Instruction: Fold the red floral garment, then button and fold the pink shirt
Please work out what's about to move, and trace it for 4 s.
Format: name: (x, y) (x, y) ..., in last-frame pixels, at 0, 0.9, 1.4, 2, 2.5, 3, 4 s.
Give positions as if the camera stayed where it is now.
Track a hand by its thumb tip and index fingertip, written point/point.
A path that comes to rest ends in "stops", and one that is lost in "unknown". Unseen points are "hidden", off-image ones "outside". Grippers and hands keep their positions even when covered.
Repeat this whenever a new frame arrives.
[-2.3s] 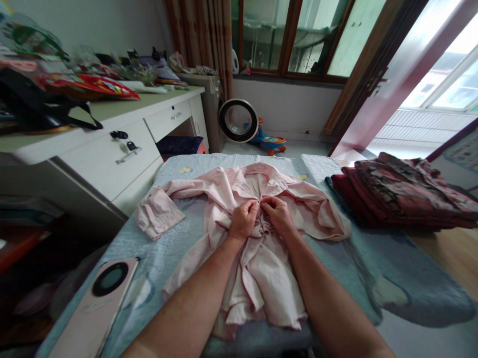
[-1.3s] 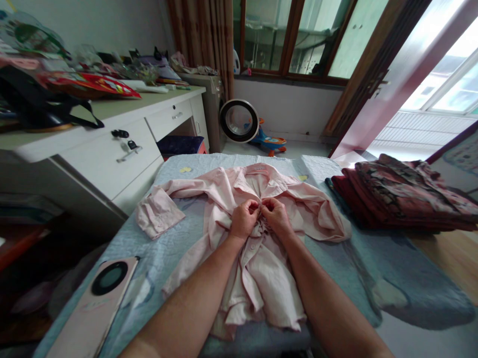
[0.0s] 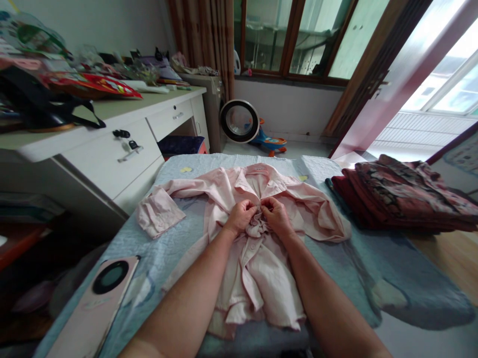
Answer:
left hand: (258, 208)/(255, 212) (257, 211)/(257, 207) (255, 204)/(254, 200) (253, 207)/(256, 206) (252, 211)/(256, 210) (256, 203)/(255, 204) (250, 205)/(252, 208)
right hand: (262, 207)/(260, 206) (274, 201)/(278, 186) (272, 201)/(269, 192) (270, 203)/(265, 192) (268, 203)/(263, 201) (266, 203)/(264, 202) (268, 209)/(258, 208)

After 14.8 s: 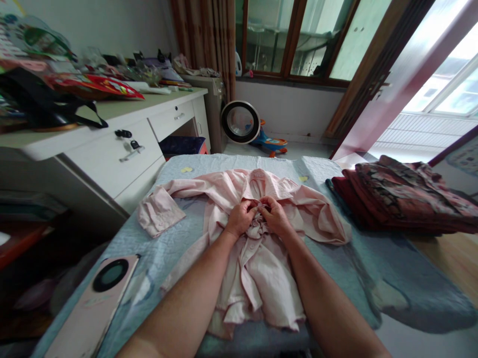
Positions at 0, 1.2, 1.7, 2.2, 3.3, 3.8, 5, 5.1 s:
left hand: (257, 208)/(259, 206) (258, 210)/(260, 210) (256, 208)/(256, 207) (254, 207)/(258, 200) (252, 201)/(254, 199) (250, 202)/(254, 198) (248, 199)/(250, 197) (247, 199)/(250, 195)
right hand: (259, 208)/(258, 204) (258, 208)/(256, 206) (258, 207)/(257, 205) (261, 210)/(255, 205) (276, 202)/(271, 197) (272, 202)/(268, 199) (277, 202)/(273, 198) (279, 202)/(274, 199)

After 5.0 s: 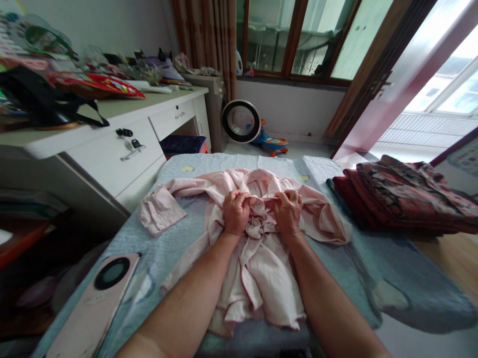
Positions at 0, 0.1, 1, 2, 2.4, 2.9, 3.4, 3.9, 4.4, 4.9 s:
right hand: (278, 201)/(273, 197) (279, 201)/(275, 199) (282, 202)/(278, 196) (276, 203)/(266, 196) (270, 204)/(262, 201) (268, 205)/(262, 205) (267, 206)/(264, 207) (265, 208)/(261, 209) (265, 203)/(262, 207) (269, 204)/(267, 204)

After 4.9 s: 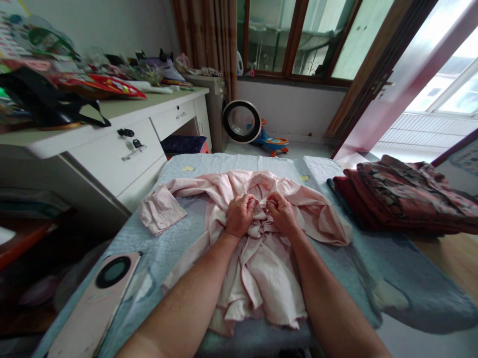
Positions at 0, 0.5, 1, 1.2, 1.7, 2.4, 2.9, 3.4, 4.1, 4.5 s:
left hand: (254, 201)/(254, 201) (249, 205)/(253, 204) (250, 204)/(255, 200) (248, 206)/(252, 199) (246, 200)/(249, 198) (248, 199)/(254, 198) (265, 211)/(270, 207) (262, 212)/(269, 208) (266, 213)/(268, 214) (260, 208)/(263, 205)
right hand: (269, 204)/(267, 203) (271, 206)/(267, 204) (269, 202)/(265, 202) (271, 203)/(268, 202) (273, 205)/(270, 200) (272, 197)/(275, 195) (268, 200)/(269, 200) (277, 193)/(277, 194) (268, 198)/(267, 199) (266, 200)/(264, 201)

